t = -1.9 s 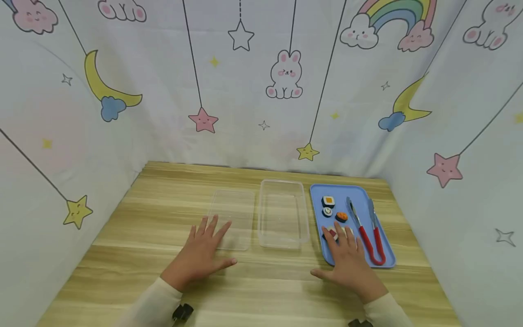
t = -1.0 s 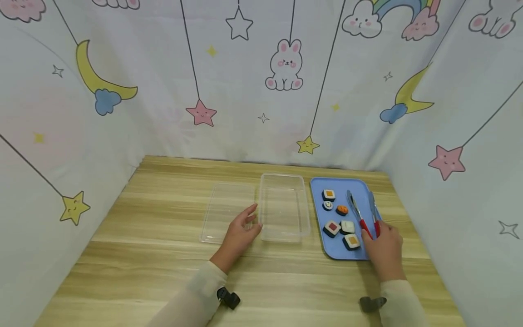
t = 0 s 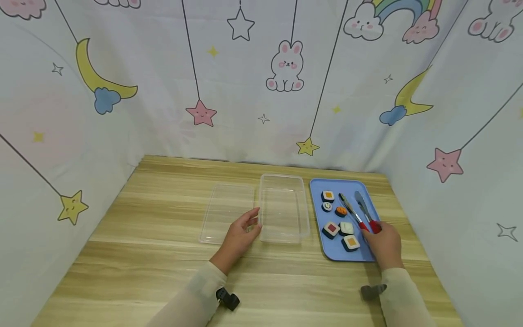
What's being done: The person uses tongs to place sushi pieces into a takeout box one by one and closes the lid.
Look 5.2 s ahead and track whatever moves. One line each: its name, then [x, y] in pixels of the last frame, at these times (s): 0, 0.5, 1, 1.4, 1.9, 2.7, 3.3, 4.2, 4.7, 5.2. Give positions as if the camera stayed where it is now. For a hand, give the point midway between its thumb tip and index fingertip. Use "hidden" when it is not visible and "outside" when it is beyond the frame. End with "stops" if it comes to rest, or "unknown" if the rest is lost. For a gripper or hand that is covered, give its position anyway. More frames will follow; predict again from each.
metal tongs with red handles: [364, 218] [367, 222] [366, 228] [362, 230] [364, 224] [368, 220] [334, 199] [289, 194] stops
sushi topped with orange roe: [341, 212] [337, 215] [335, 215] [336, 214] [339, 209] [344, 205] [308, 184] [266, 190] stops
right hand: [364, 227] [368, 230] [369, 237] [368, 239] [368, 232] [374, 232] [340, 212] [295, 200] stops

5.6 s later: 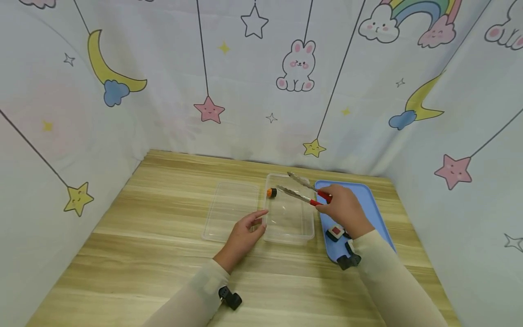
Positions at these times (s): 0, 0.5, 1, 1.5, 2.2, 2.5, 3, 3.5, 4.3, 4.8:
metal tongs with red handles: [305, 191] [351, 201] [352, 208] [351, 208] [354, 203] [351, 198] [339, 190] [320, 190] [305, 195] [300, 197]
square sushi with orange center: [332, 198] [332, 198] [332, 198] [332, 198] [332, 191] [329, 186] [317, 178] [297, 181] [284, 190] [283, 194]
right hand: [312, 200] [354, 211] [356, 220] [356, 220] [356, 214] [355, 210] [345, 202] [325, 200] [310, 203] [307, 207]

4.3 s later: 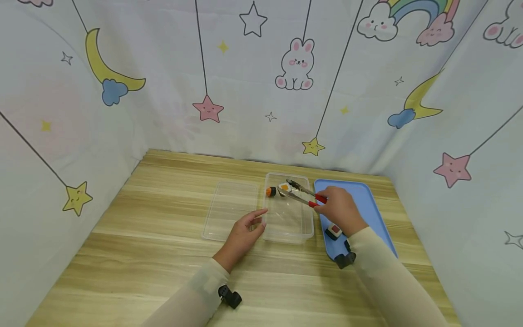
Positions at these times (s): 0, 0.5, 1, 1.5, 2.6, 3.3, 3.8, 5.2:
metal tongs with red handles: [304, 193] [300, 196] [300, 196] [311, 189] [352, 216] [351, 216] [351, 215] [344, 200]
small round sushi roll: [330, 207] [330, 207] [330, 207] [330, 207] [330, 207] [330, 207] [330, 205] [324, 188]
right hand: [309, 202] [306, 206] [306, 205] [316, 199] [356, 226] [356, 227] [356, 226] [349, 211]

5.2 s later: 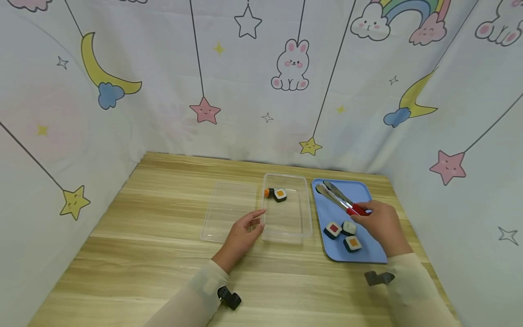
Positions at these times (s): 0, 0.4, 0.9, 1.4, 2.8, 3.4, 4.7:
metal tongs with red handles: [342, 199] [333, 195] [314, 192] [295, 202] [314, 196] [359, 216] [374, 237]
small round sushi roll: [321, 188] [309, 183] [291, 184] [274, 199] [270, 207] stops
right hand: [347, 211] [337, 205] [320, 203] [304, 210] [319, 204] [363, 227] [381, 249]

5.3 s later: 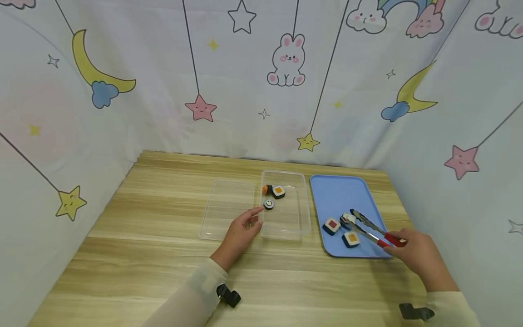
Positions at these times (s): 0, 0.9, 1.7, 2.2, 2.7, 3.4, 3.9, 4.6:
metal tongs with red handles: [373, 229] [365, 212] [339, 196] [310, 198] [303, 203] [298, 207] stops
square sushi with pale center: [347, 220] [341, 202] [312, 185] [287, 192] [280, 200] [276, 206] [277, 210] [277, 211]
right hand: [379, 241] [371, 226] [343, 206] [318, 206] [309, 209] stops

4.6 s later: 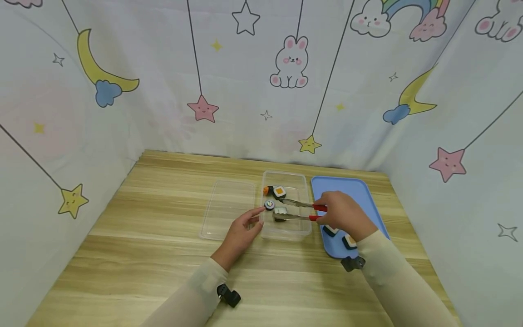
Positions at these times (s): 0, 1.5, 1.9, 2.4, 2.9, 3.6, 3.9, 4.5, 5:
metal tongs with red handles: [303, 211] [360, 233] [360, 234] [362, 230] [364, 219] [352, 201] [339, 195] [316, 196] [308, 199]
square sushi with red center: [330, 229] [330, 229] [332, 227] [333, 223] [336, 210] [323, 192] [310, 189] [292, 193] [286, 198]
right hand: [311, 215] [367, 241] [367, 242] [368, 239] [370, 228] [357, 210] [345, 205] [322, 202] [314, 206]

